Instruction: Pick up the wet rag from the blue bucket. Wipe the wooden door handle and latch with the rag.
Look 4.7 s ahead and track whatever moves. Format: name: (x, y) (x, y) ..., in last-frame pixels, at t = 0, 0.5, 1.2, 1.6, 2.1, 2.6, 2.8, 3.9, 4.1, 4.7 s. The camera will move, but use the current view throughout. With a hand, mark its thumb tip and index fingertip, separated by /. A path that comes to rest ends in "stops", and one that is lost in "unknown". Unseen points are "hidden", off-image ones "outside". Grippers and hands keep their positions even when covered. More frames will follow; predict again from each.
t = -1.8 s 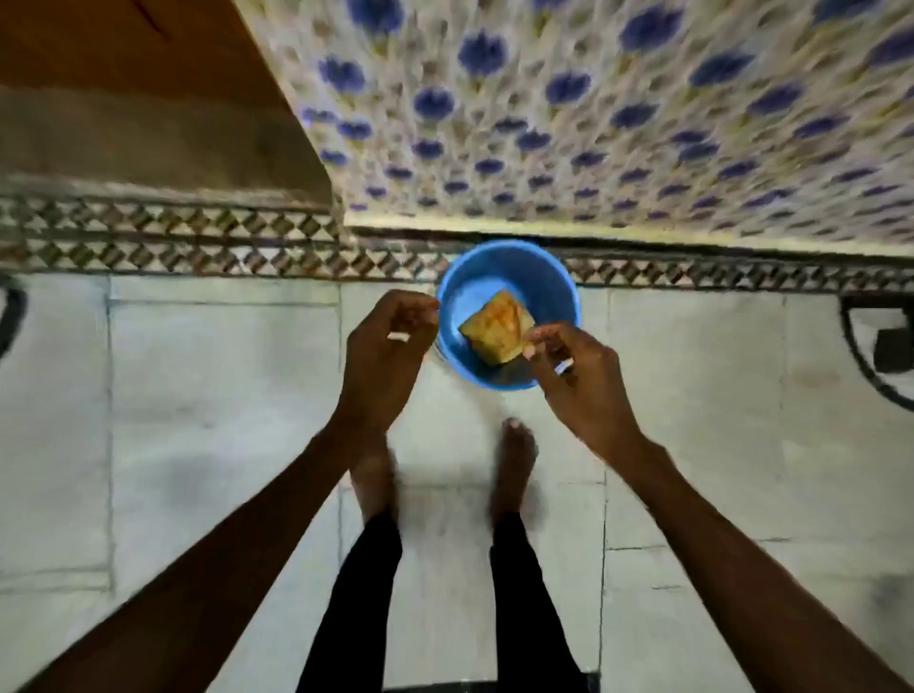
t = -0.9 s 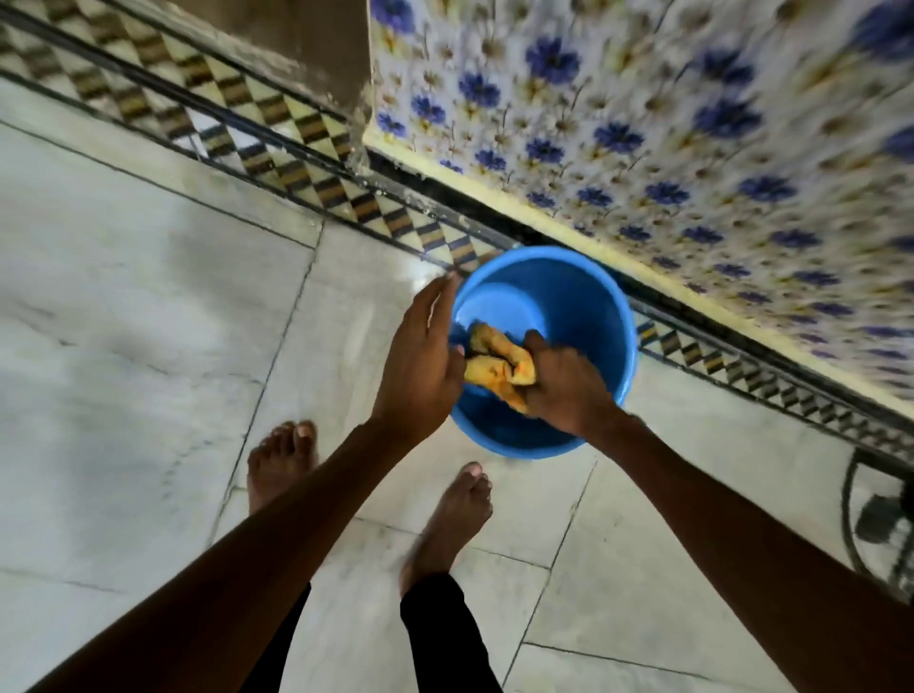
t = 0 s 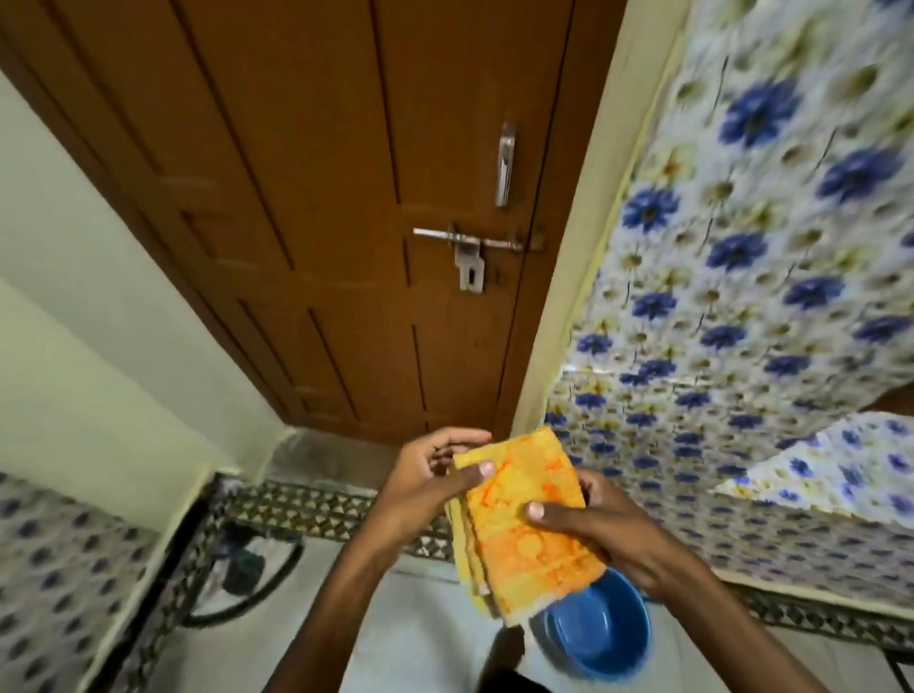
yellow-orange rag: (523, 523) (463, 240) (499, 175) (491, 154) (488, 214) (507, 198) (519, 182) (514, 199) (507, 213) (508, 193)
left hand: (491, 474)/(490, 444) (426, 174)/(424, 151) (447, 122)/(459, 66) (450, 125)/(458, 69) stops
right hand: (524, 514)/(517, 486) (470, 220)/(470, 206) (481, 225)/(490, 160) (477, 179)/(494, 138) (462, 231)/(490, 203) (511, 205)/(522, 180) (520, 171)/(534, 154) (513, 191)/(528, 162) (511, 205)/(522, 183) (520, 186)/(519, 167)

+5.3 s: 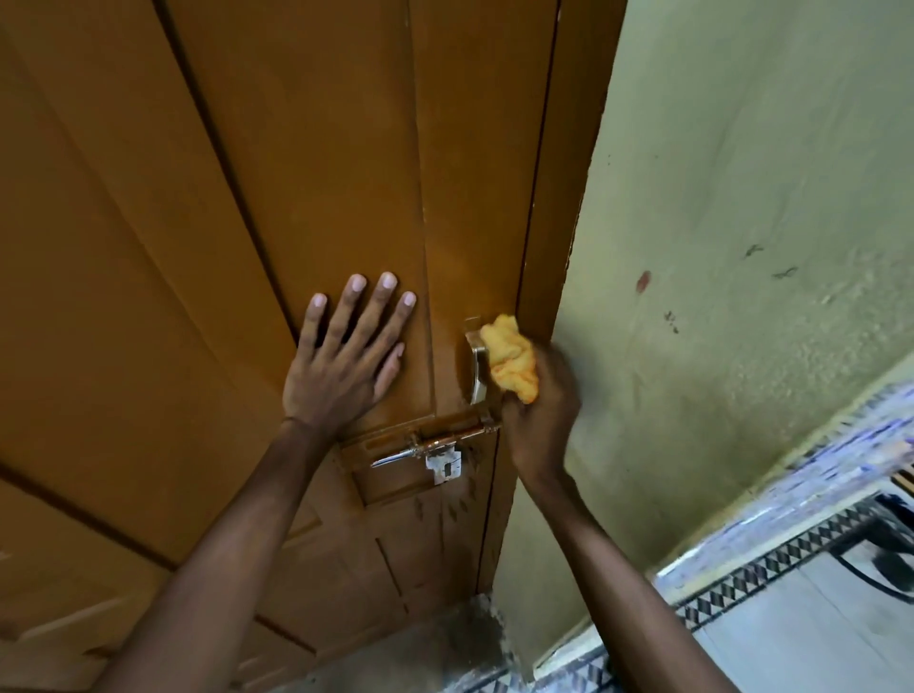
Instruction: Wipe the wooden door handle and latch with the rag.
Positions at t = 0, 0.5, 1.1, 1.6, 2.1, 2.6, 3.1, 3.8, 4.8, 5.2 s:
yellow-orange rag: (510, 359) (467, 427) (475, 429) (455, 390) (463, 399) (457, 415) (482, 433) (433, 455) (434, 469) (402, 480)
left hand: (398, 341)/(401, 292) (399, 342)/(401, 291) (399, 342)/(400, 293) (400, 345)/(401, 296) (397, 346)/(400, 297) (396, 347)/(399, 297) (395, 345)/(398, 297) (398, 347)/(402, 298) (374, 349)/(392, 301) (365, 356)/(397, 313)
right hand: (506, 373)/(522, 348) (480, 414)/(484, 412) (489, 413)/(482, 415) (453, 378)/(490, 373) (440, 393)/(477, 385) (453, 399)/(490, 390) (472, 453)/(489, 418) (422, 484)/(436, 433) (449, 505)/(444, 446) (376, 510)/(370, 461)

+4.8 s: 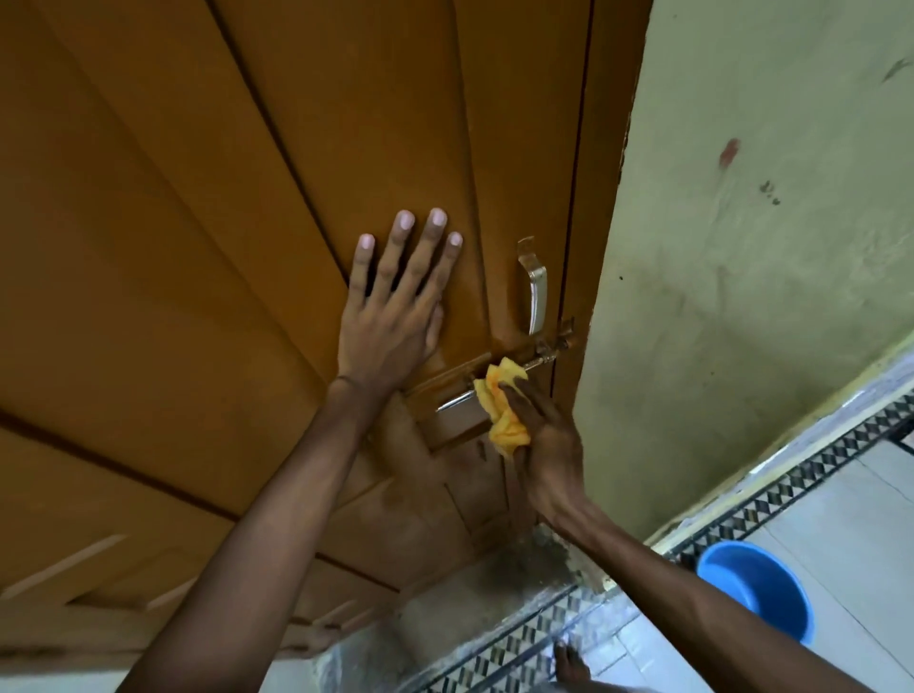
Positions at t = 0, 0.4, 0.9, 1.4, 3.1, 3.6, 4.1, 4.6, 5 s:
yellow-orange rag: (501, 404) (471, 420) (447, 423) (485, 413) hidden (511, 439) (586, 459) (582, 414) (541, 415)
metal door latch with hasp: (467, 396) (467, 396) (467, 396) (467, 396) (467, 396) (467, 396) (467, 396) (526, 400) (530, 397)
right hand: (522, 437)/(508, 381) (452, 451)/(435, 406) (432, 447)/(425, 415) (460, 430)/(457, 394) unknown

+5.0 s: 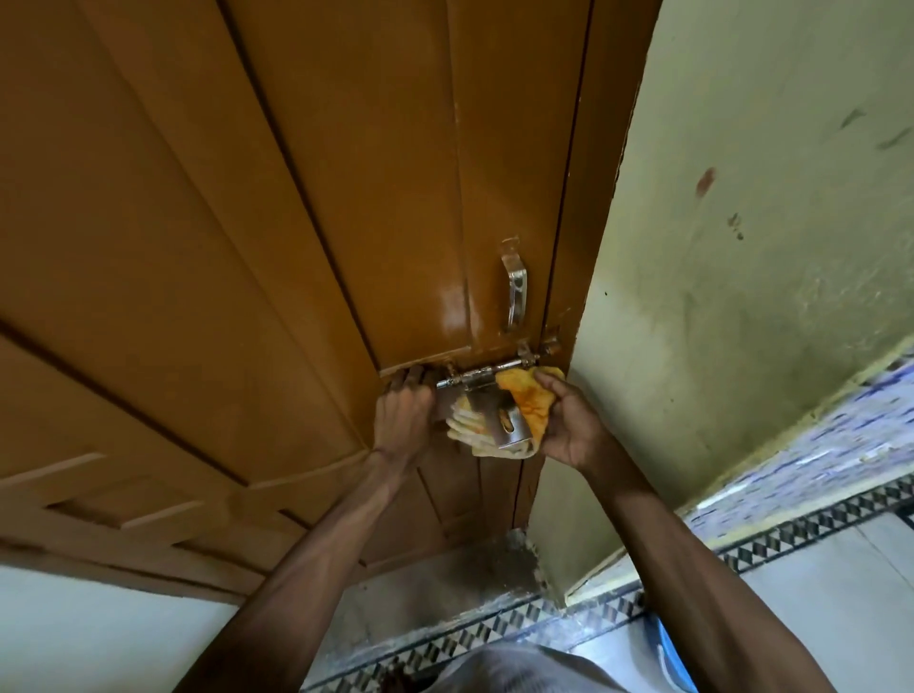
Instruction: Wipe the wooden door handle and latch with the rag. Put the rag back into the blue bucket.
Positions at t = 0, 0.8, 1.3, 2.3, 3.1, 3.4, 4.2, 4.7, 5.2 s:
yellow-orange rag: (508, 416) (489, 410) (508, 445) (543, 377) (482, 397) (430, 405) (547, 317) (538, 317) (626, 543)
left hand: (407, 428)/(421, 394) (417, 416)/(422, 392) (412, 426)/(421, 391) (416, 427)/(424, 390) (381, 340)/(403, 289) (379, 327)/(406, 286) (423, 261)/(431, 209) (422, 261)/(430, 205) (528, 426)/(540, 440)
right hand: (535, 373)/(509, 384) (517, 374)/(488, 390) (503, 434)/(493, 428) (521, 396)/(536, 381) (471, 434)/(466, 378) (417, 440)/(398, 396) (523, 315)/(545, 307) (513, 345)/(550, 300) (654, 547)/(607, 502)

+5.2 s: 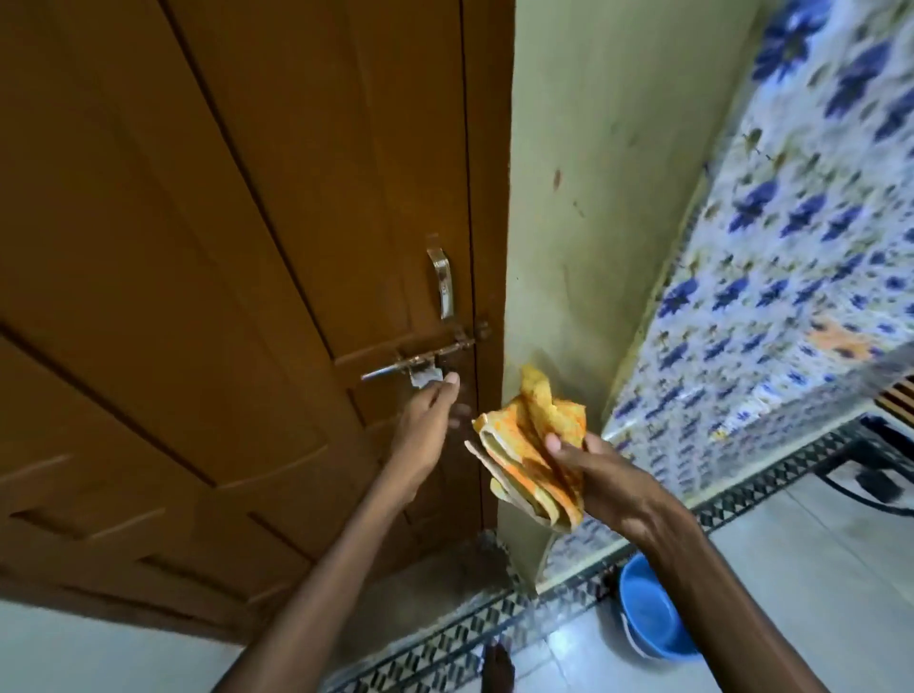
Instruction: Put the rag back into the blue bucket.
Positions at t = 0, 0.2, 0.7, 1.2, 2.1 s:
yellow-orange rag: (530, 450) (585, 534) (802, 676) (829, 635) (642, 596)
left hand: (453, 375)/(467, 391) (534, 483)/(554, 505) (746, 614)/(711, 572) (794, 597)/(764, 597) (625, 606)/(612, 598)
right hand: (541, 438)/(520, 431) (605, 502)/(580, 493) (770, 605)/(732, 604) (814, 611)/(797, 588) (644, 586)/(639, 583)

